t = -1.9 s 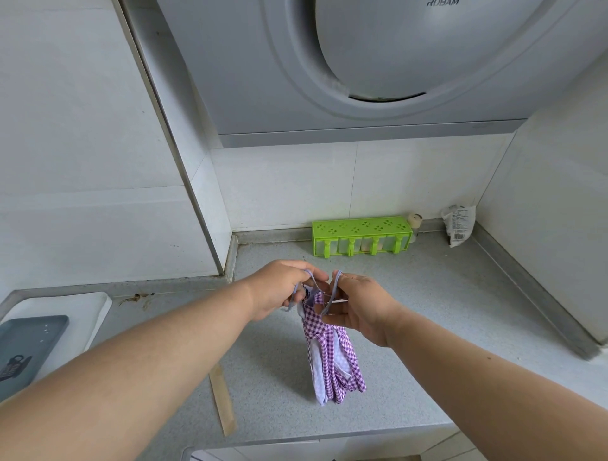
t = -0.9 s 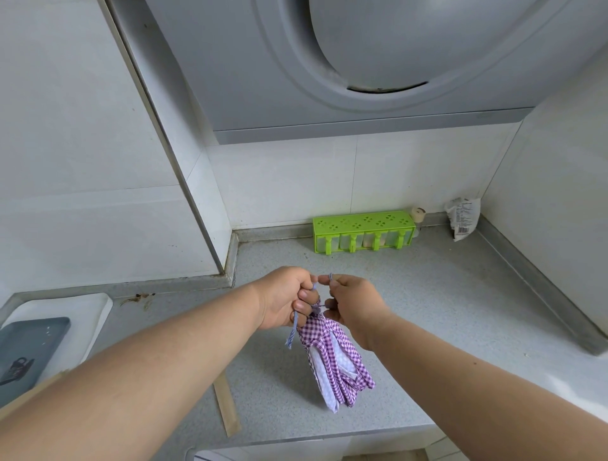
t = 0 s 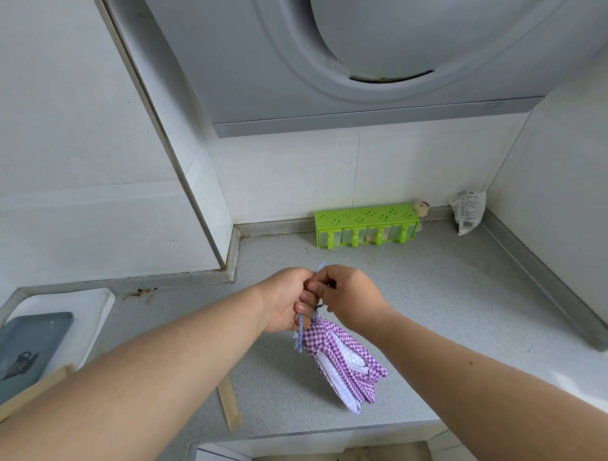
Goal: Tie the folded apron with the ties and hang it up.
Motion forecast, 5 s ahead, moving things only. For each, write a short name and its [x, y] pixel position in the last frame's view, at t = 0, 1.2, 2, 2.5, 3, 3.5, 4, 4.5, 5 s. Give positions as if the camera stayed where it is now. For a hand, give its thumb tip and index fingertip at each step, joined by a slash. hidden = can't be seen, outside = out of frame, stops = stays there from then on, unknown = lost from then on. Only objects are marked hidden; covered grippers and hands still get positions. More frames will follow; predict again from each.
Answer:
purple checkered apron: [340, 361] [326, 356] [324, 356] [323, 356] [324, 359] [324, 363] [324, 364] [328, 355] [325, 338]
left hand: [313, 283]/[309, 285] [298, 288]/[294, 293] [289, 286]/[291, 296] [263, 276]/[260, 286] [252, 269]/[249, 280] [278, 261]/[274, 272] [277, 264]/[276, 272] [305, 305]/[288, 309] [304, 281]/[303, 295]
right hand: [313, 285]/[310, 288] [310, 288]/[304, 283] [290, 292]/[297, 292] [295, 295]/[300, 301] [300, 313]/[300, 318] [304, 308]/[292, 314] [299, 315]/[291, 317] [303, 292]/[300, 301] [310, 272]/[309, 277]

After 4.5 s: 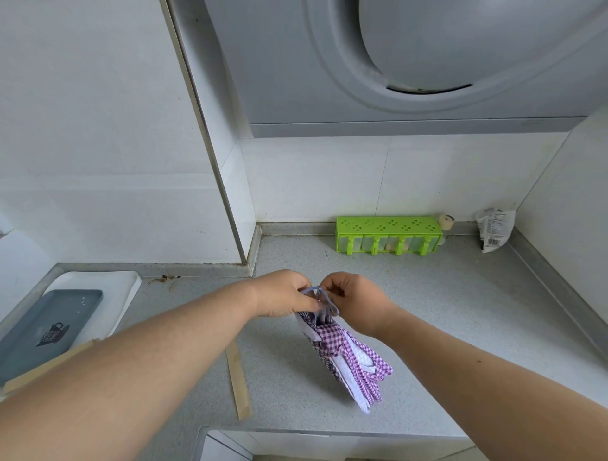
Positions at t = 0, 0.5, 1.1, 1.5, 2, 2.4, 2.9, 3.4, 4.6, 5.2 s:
purple checkered apron: [344, 355] [343, 338] [320, 284] [267, 251] [204, 141] [80, 100] outside outside outside outside
left hand: [326, 304]/[308, 306] [327, 280]/[325, 293] [300, 211]/[314, 213] [248, 129]/[249, 118] outside outside outside outside outside outside
right hand: [324, 291]/[321, 299] [332, 273]/[332, 277] [308, 219]/[303, 240] [250, 105]/[260, 118] outside outside outside outside outside outside

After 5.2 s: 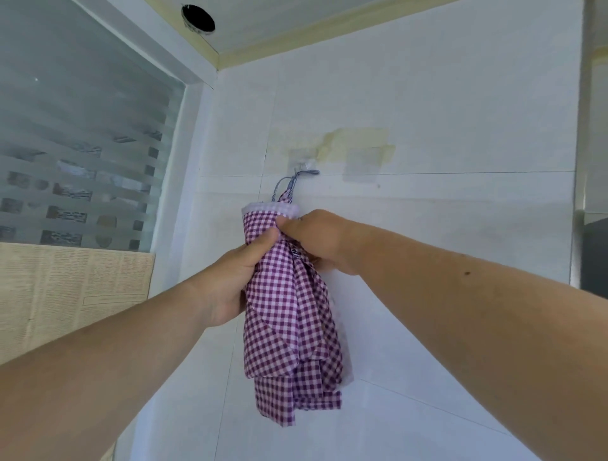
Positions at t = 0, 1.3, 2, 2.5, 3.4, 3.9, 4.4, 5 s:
purple checkered apron: [288, 312] [263, 307] [267, 309] [264, 308] [265, 311] [266, 311] [254, 303] [256, 307]
left hand: [280, 227]/[292, 247] [265, 243]/[274, 255] [259, 304]/[266, 308] [257, 304]/[261, 300] [251, 253]/[258, 255] [254, 313]/[260, 314] [240, 307]/[242, 300] [241, 347]/[244, 339]
right hand: [274, 217]/[284, 236] [293, 208]/[290, 208] [263, 278]/[271, 279] [266, 285]/[277, 286] [280, 244]/[283, 256] [265, 274]/[270, 280] [257, 289]/[262, 281] [250, 339]/[266, 336]

